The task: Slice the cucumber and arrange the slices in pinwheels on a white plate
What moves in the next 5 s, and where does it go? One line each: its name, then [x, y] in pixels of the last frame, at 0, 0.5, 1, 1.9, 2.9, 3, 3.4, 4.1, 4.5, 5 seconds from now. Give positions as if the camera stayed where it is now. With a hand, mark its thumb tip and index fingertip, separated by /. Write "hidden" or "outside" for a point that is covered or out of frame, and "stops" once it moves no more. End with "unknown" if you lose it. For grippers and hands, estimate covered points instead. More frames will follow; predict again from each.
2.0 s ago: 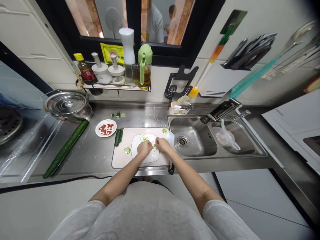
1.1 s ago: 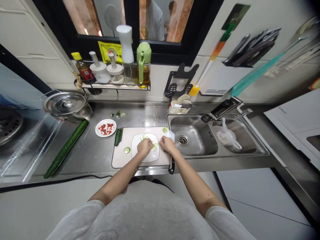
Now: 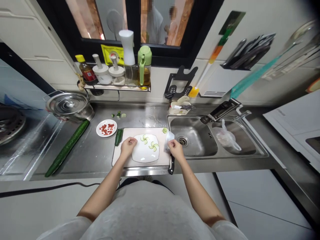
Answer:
thin slit cucumber slice: [127, 150] [127, 150] [127, 150] [138, 146] [139, 144] [139, 144] [141, 145] [142, 147] [144, 148] [144, 153]
left hand: [136, 141]/[136, 141] [126, 151]/[125, 148] [125, 150]/[126, 150] [132, 145]/[132, 143] [138, 144]/[138, 145] [138, 145]/[137, 145] [140, 146]/[138, 144] [142, 146]/[140, 143] [144, 148]/[142, 144] [143, 156]/[144, 150]
right hand: [169, 142]/[169, 144] [167, 147]/[167, 149] [160, 150]/[159, 152] [140, 144]/[141, 145] [141, 145]/[141, 146] [141, 146]/[141, 147] [141, 148]/[142, 149] [144, 148]/[144, 150] [146, 149]/[146, 152] [147, 156]/[147, 159]

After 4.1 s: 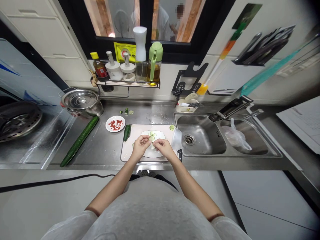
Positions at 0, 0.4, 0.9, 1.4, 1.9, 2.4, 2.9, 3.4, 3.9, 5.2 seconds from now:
thin slit cucumber slice: [152, 142] [154, 143] [153, 148] [153, 150] stops
left hand: [152, 141]/[149, 138] [154, 143]/[151, 139] [151, 152]/[152, 146] [151, 151]/[153, 147] [151, 150]/[151, 149] [151, 150]/[151, 149] [151, 150]/[151, 149] [151, 148]/[151, 148] [128, 146]/[128, 145] [134, 145]/[134, 146]
right hand: [153, 143]/[154, 145] [155, 144]/[155, 147] [155, 152]/[155, 154] [155, 152]/[154, 152] [155, 154]/[154, 153] [154, 154]/[154, 154] [154, 154]/[154, 154] [156, 152]/[154, 149] [183, 145]/[182, 143] [178, 144]/[176, 144]

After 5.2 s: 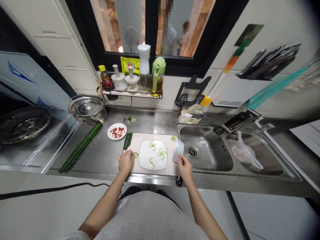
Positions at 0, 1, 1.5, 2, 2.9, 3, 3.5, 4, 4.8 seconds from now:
thin slit cucumber slice: [135, 155] [148, 156] [146, 157] [146, 157] [150, 160] [150, 159] [150, 159] [151, 163] [151, 162]
left hand: [133, 155]/[133, 155] [150, 157]/[147, 155] [147, 154]/[149, 156] [147, 156]/[145, 151] [151, 158]/[148, 154] [151, 158]/[147, 154] [148, 159]/[148, 157] [149, 162]/[150, 162] [149, 162]/[149, 162]
right hand: [179, 158]/[177, 156] [148, 158]/[147, 157] [148, 155]/[147, 159] [148, 158]/[148, 161] [152, 158]/[153, 160] [153, 157]/[154, 159] [152, 158]/[153, 160] [153, 161]/[154, 162] [154, 161]/[154, 160]

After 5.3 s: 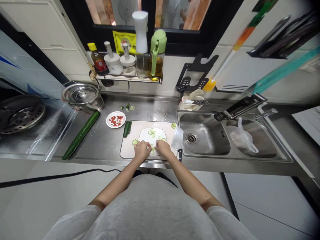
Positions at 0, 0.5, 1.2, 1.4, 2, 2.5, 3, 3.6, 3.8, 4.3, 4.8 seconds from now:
thin slit cucumber slice: [135, 142] [135, 142] [135, 142] [135, 142] [136, 142] [137, 141] [145, 140] [144, 139] [144, 138] [143, 140] [143, 140]
left hand: [151, 147]/[150, 148] [146, 142]/[145, 141] [129, 144]/[128, 143] [131, 144]/[130, 143] [133, 143]/[133, 142] [137, 138]/[136, 138] [145, 139]/[143, 139] [145, 138]/[143, 135] [144, 138]/[143, 133] [141, 139]/[143, 134] [141, 139]/[143, 136]
right hand: [156, 147]/[157, 146] [165, 139]/[166, 141] [177, 147]/[177, 149] [176, 147]/[176, 149] [174, 149]/[173, 151] [162, 144]/[161, 145] [148, 139]/[147, 141] [147, 139]/[146, 141] [146, 139]/[146, 141] [146, 140]/[145, 142] [144, 142]/[145, 141]

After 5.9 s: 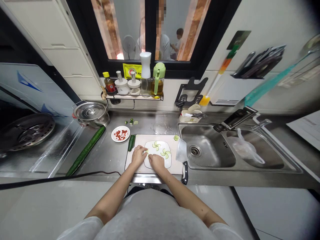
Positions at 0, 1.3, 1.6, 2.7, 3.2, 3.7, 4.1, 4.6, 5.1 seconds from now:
thin slit cucumber slice: hidden hidden [140, 156] [139, 156] [140, 156] [151, 154] [152, 153] [151, 149] [150, 149]
left hand: [146, 152]/[147, 149] [143, 150]/[144, 147] [131, 154]/[131, 152] [139, 156]/[136, 154] [139, 156]/[138, 155] [151, 155]/[148, 150] [147, 147]/[152, 150] [149, 151]/[149, 146] [150, 151]/[147, 142]
right hand: [150, 157]/[150, 159] [157, 150]/[155, 149] [188, 149]/[186, 148] [190, 156]/[188, 155] [188, 156]/[186, 155] [155, 154]/[153, 151] [155, 151]/[154, 152] [154, 150]/[153, 152] [152, 151]/[153, 152]

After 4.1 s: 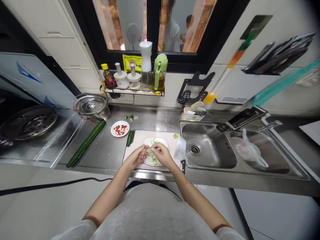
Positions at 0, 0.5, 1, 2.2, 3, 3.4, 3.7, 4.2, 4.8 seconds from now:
left hand: [145, 144]/[149, 147] [146, 148]/[147, 142] [147, 149]/[145, 138] [142, 149]/[145, 146] [142, 149]/[145, 147] [145, 149]/[146, 147] [144, 149]/[146, 147] [145, 149]/[146, 147] [143, 144]/[143, 143]
right hand: [152, 148]/[151, 150] [151, 148]/[150, 149] [149, 149]/[150, 149] [148, 148]/[148, 148] [148, 147]/[148, 147] [149, 147]/[150, 147] [150, 148]/[151, 148] [152, 147]/[153, 147] [175, 148]/[174, 150]

